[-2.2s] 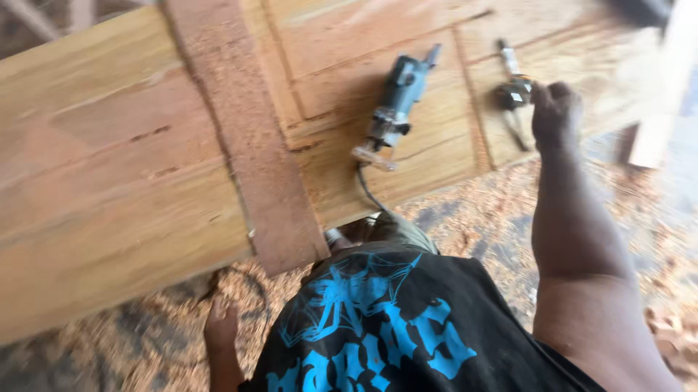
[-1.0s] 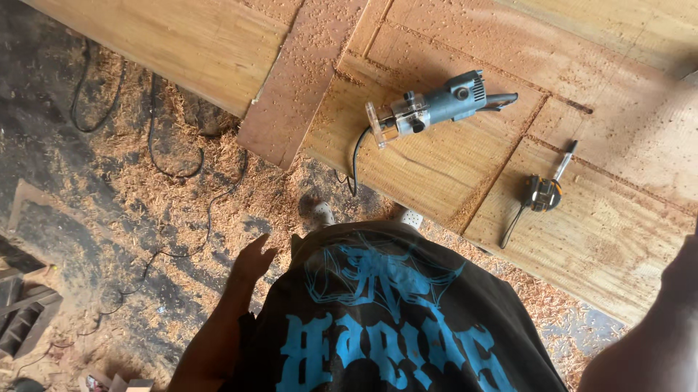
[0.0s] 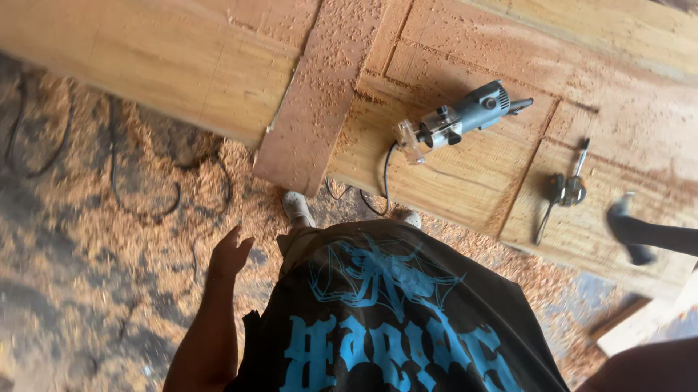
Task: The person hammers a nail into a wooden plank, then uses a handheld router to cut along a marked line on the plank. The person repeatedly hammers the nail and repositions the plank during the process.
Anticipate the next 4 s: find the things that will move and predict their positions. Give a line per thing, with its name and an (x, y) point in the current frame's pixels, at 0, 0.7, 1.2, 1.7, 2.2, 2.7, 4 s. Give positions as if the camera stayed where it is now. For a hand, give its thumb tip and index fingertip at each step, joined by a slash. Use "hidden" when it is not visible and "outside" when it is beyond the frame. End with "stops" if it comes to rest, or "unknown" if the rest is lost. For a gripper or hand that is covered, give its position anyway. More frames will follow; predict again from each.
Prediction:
claw hammer with wooden handle: (661, 236) (70, 79) (200, 30) (227, 94) (309, 100) (303, 71) outside
left hand: (258, 233)/(240, 218) (245, 229)/(249, 215) (283, 154)/(295, 134) (329, 135)/(352, 120) (321, 131)/(343, 120) (323, 128)/(345, 117) (383, 53)/(394, 20)
right hand: (645, 329)/(637, 318) (535, 292)/(525, 280) (419, 244)/(430, 230) (356, 287)/(375, 281) (365, 235)/(382, 236) (365, 195)/(383, 200) outside/(395, 9)

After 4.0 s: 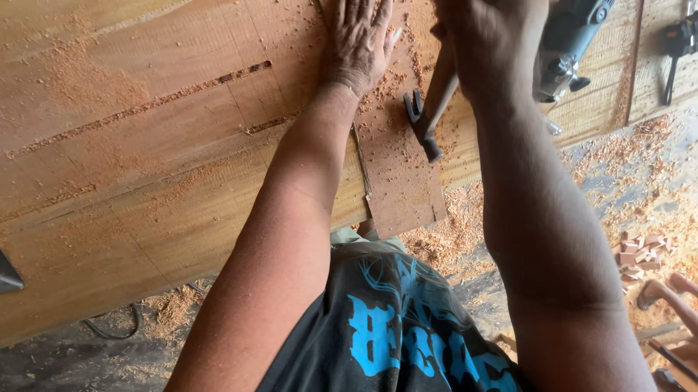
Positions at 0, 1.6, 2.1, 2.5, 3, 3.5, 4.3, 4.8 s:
claw hammer with wooden handle: (441, 87) hidden outside outside (601, 13) (601, 103) (481, 75) (451, 109)
reddish-brown plywood strip: (387, 93) (387, 93) (387, 93) (387, 93) (387, 93) (387, 93) (365, 92) (340, 96)
left hand: (402, 20)/outside outside outside outside (414, 54)/(416, 66) (369, 130)/(365, 135) (332, 182)/(332, 182) (313, 198)/(312, 195)

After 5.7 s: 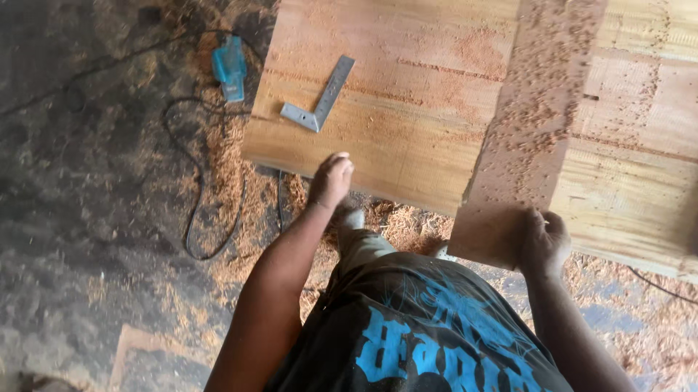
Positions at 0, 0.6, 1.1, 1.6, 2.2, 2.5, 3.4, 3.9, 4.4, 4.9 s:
reddish-brown plywood strip: (537, 114) (399, 119) (361, 119) (359, 117) (341, 106) (340, 109) (317, 91) (334, 96) (340, 85) (420, 105)
metal try square: (328, 100) (328, 100) (328, 100) (328, 100) (328, 100) (328, 100) (328, 100) (328, 100) (328, 100) (316, 60)
left hand: (352, 164)/(352, 163) (327, 98)/(326, 100) (334, 144)/(333, 142) (333, 137)/(331, 135) (303, 113)/(306, 111) (307, 113)/(310, 111) (284, 92)/(282, 97) (304, 92)/(304, 97) (294, 92)/(295, 91) (322, 91)/(319, 94)
right hand: (532, 210)/(533, 214) (403, 220)/(406, 229) (364, 219)/(368, 228) (363, 216)/(366, 224) (340, 221)/(345, 226) (339, 221)/(350, 223) (319, 214)/(331, 211) (335, 219)/(339, 230) (348, 203)/(352, 217) (402, 209)/(400, 221)

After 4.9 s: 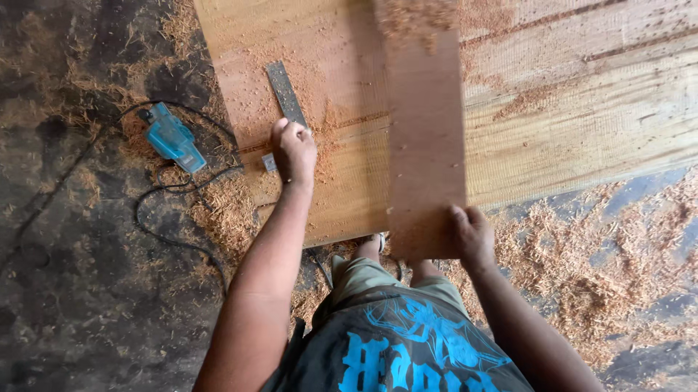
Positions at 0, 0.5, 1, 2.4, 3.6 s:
reddish-brown plywood strip: (425, 98) (482, 93) (482, 93) (441, 96) (444, 115)
metal try square: (290, 109) (302, 118) (373, 145) (642, 74) (642, 74)
left hand: (303, 130)/(303, 135) (308, 126)/(308, 126) (365, 149)/(369, 150) (412, 187)/(411, 188) (322, 197)/(322, 193)
right hand: (453, 208)/(454, 218) (492, 180)/(521, 165) (423, 187)/(426, 164) (463, 196)/(465, 204) (481, 233)/(483, 245)

